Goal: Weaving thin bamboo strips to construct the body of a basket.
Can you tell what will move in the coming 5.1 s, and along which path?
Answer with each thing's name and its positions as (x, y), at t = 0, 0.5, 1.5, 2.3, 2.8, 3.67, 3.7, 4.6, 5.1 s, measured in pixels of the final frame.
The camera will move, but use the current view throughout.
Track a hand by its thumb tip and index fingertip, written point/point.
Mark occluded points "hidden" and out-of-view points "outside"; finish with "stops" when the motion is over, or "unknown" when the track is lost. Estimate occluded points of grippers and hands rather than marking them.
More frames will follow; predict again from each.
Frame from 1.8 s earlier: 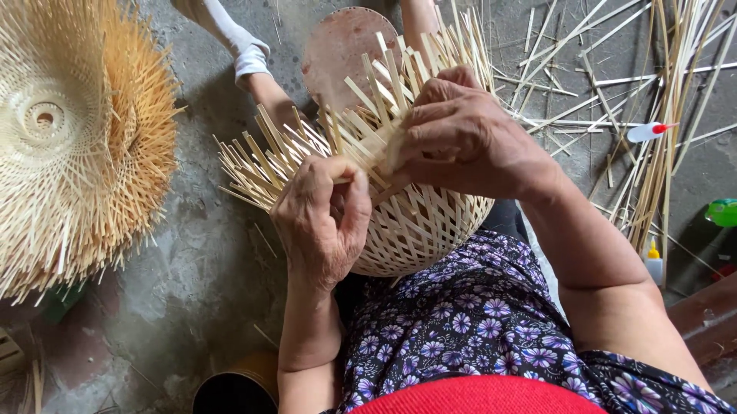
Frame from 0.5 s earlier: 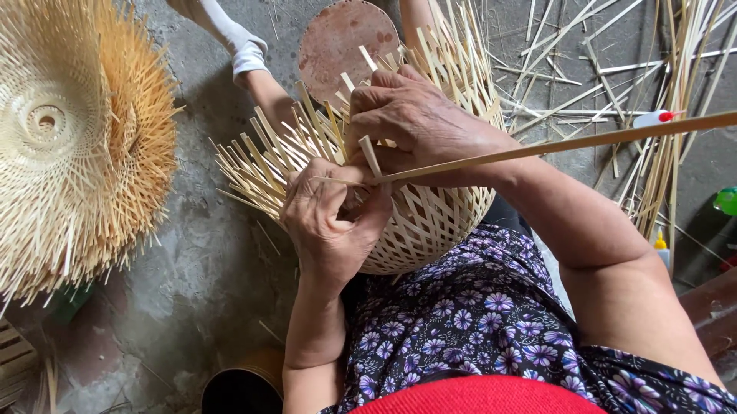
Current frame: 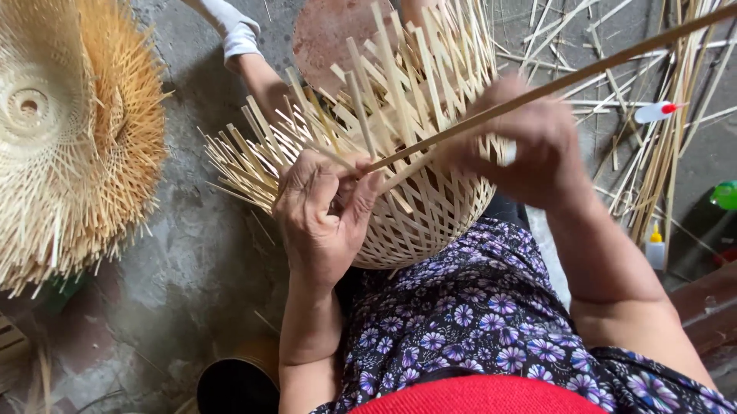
long thin bamboo strip: (547, 90) (517, 113) (551, 211) (485, 187) (532, 190) (518, 232) (519, 236) (523, 135) (538, 135)
left hand: (378, 169)/(363, 164) (379, 172)/(357, 171) (381, 185)/(361, 185) (373, 183)/(359, 185) (365, 180)/(354, 181) (364, 183)/(352, 188) (364, 183)/(352, 188) (361, 177)/(347, 178) (360, 175)/(352, 179)
right hand: (435, 163)/(437, 149) (428, 213)/(432, 205) (353, 184)/(350, 153) (355, 173)/(368, 155) (355, 171)/(363, 156) (364, 177)/(367, 163) (364, 176)/(367, 163) (389, 178)/(374, 162) (353, 148)/(352, 126)

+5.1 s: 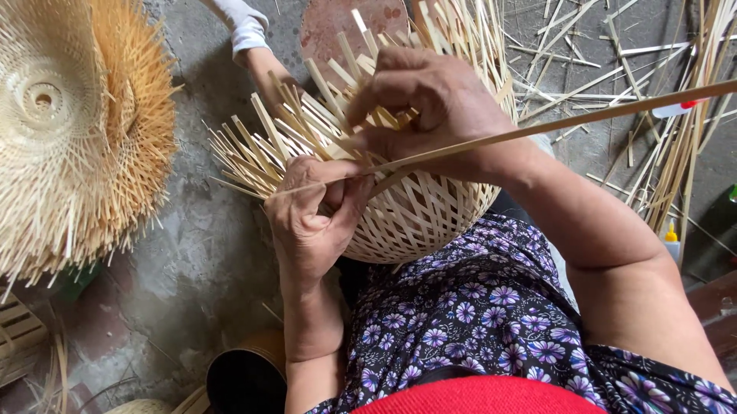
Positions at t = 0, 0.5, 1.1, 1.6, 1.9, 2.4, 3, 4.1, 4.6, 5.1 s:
woven bamboo basket: (388, 147) (382, 148) (373, 150) (371, 151) (376, 150) (379, 152) (382, 149) (390, 144) (397, 138) (403, 131)
long thin bamboo strip: (547, 128) (535, 117) (513, 110) (515, 97) (513, 93) (517, 105) (499, 100) hidden hidden hidden
left hand: (365, 168)/(356, 171) (367, 174)/(354, 168) (365, 175)/(350, 168) (370, 181)/(339, 159) (388, 202)/(348, 161) (390, 206)/(354, 167) (382, 193)/(353, 163) (337, 170)/(325, 155) unknown
right hand: (357, 140)/(357, 118) (356, 149)/(380, 145) (421, 106)/(434, 80) (502, 166)/(498, 146) (506, 172)/(488, 170) (462, 189)/(462, 177) (430, 196)/(440, 192) unknown

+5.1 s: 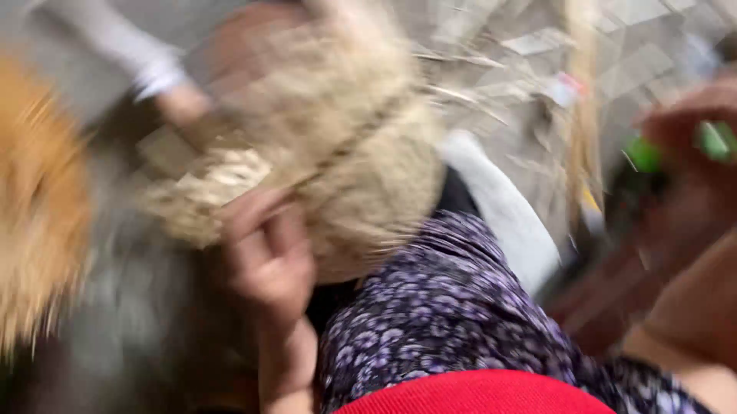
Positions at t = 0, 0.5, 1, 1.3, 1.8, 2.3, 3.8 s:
woven bamboo basket: (322, 161) (288, 213) (288, 209) (286, 213) (280, 218) (281, 212) (294, 210)
long thin bamboo strip: hidden (430, 127) (434, 99) (451, 128) (405, 166) (399, 67) (418, 78)
left hand: (284, 211)/(266, 203) (288, 233)/(266, 229) (312, 222)/(285, 213) (307, 221)/(283, 220) (307, 217)/(280, 222) (302, 217)/(284, 213) (302, 230)/(260, 226)
right hand: (619, 141)/(615, 139) (382, 170)/(375, 159) (325, 187)/(314, 168) (291, 191)/(295, 160) (329, 187)/(333, 174) (311, 184)/(311, 143) (279, 188)/(293, 170)

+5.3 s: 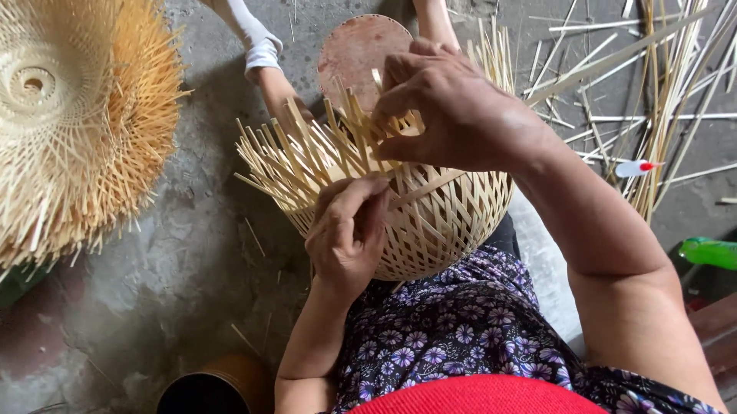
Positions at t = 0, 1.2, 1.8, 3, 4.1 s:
woven bamboo basket: (394, 169) (396, 173) (385, 178) (379, 193) (377, 200)
long thin bamboo strip: (564, 84) (539, 96) (537, 106) (522, 132) (493, 137)
left hand: (388, 191)/(354, 182) (382, 189)/(367, 174) (375, 189)/(356, 185) (361, 190)/(340, 180) (359, 225)/(341, 212)
right hand: (381, 159)/(389, 136) (385, 168)/(388, 146) (377, 177)/(384, 157) (373, 173)/(387, 167) (361, 197)/(360, 162)

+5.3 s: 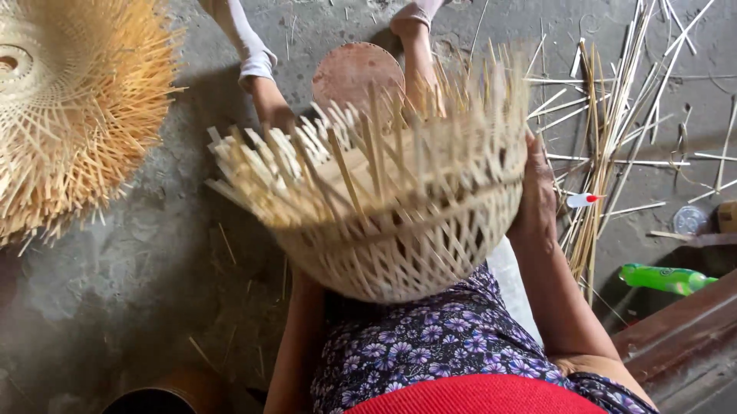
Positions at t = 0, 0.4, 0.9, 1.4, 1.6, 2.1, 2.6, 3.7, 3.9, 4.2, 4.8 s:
woven bamboo basket: (386, 190) (390, 184) (385, 202) (377, 208) (379, 206) (381, 205) (377, 205) (378, 204) (379, 199) stops
long thin bamboo strip: hidden (532, 137) (538, 151) (525, 174) (528, 173) (541, 166) (528, 179) (504, 145) (468, 158) (477, 156) (520, 130)
left hand: (291, 225)/(284, 216) (265, 213)/(264, 210) (366, 211)/(357, 196) (369, 214)/(358, 203) (369, 214)/(359, 202) (366, 213)/(358, 200) (367, 213)/(358, 202) (363, 209)/(354, 203) (367, 205)/(355, 198) stops
right hand: (537, 140)/(505, 123) (532, 138)/(533, 120) (404, 186)/(410, 157) (392, 186)/(405, 132) (403, 181)/(417, 147) (394, 187)/(408, 172) (369, 189)/(388, 169) (432, 167)/(454, 159) (436, 169)/(457, 163) (435, 169)/(458, 162) (392, 169)/(395, 154)

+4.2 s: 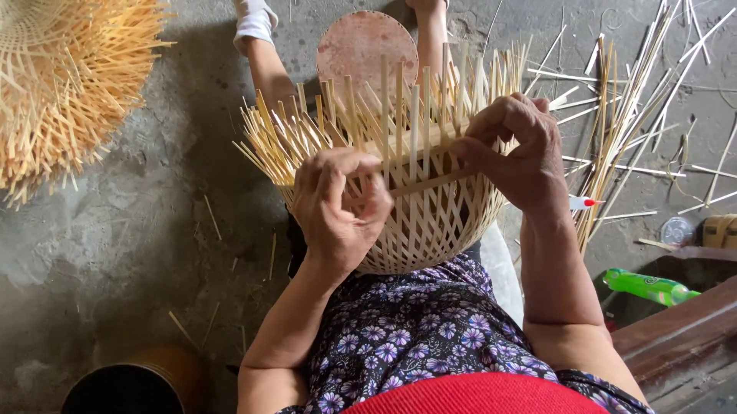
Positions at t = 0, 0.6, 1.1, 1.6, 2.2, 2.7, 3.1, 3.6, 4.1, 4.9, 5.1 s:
woven bamboo basket: (395, 170) (397, 170) (392, 175) (397, 176) (396, 177) (391, 178) (392, 178) (387, 180) (375, 182) stops
long thin bamboo strip: (495, 135) (549, 107) (541, 118) (541, 123) (544, 113) (533, 114) (538, 126) (521, 124) (484, 127) (478, 136) (476, 135)
left hand: (374, 175)/(366, 163) (378, 176)/(365, 167) (387, 180)/(361, 158) (391, 180)/(361, 143) (392, 180)/(374, 176) (376, 173)/(365, 171) (380, 183)/(365, 169) (380, 181)/(339, 151) (361, 238)/(325, 204) (365, 248)/(336, 208) (357, 252)/(328, 218)
right hand: (450, 145)/(474, 140) (407, 141)/(411, 125) (402, 155)/(407, 136) (398, 153)/(407, 131) (408, 153)/(415, 144) (385, 160)/(398, 141) (382, 152)/(394, 141) (357, 173)/(367, 149) (349, 171)/(348, 130) (355, 196)/(315, 177) (353, 207)/(330, 174)

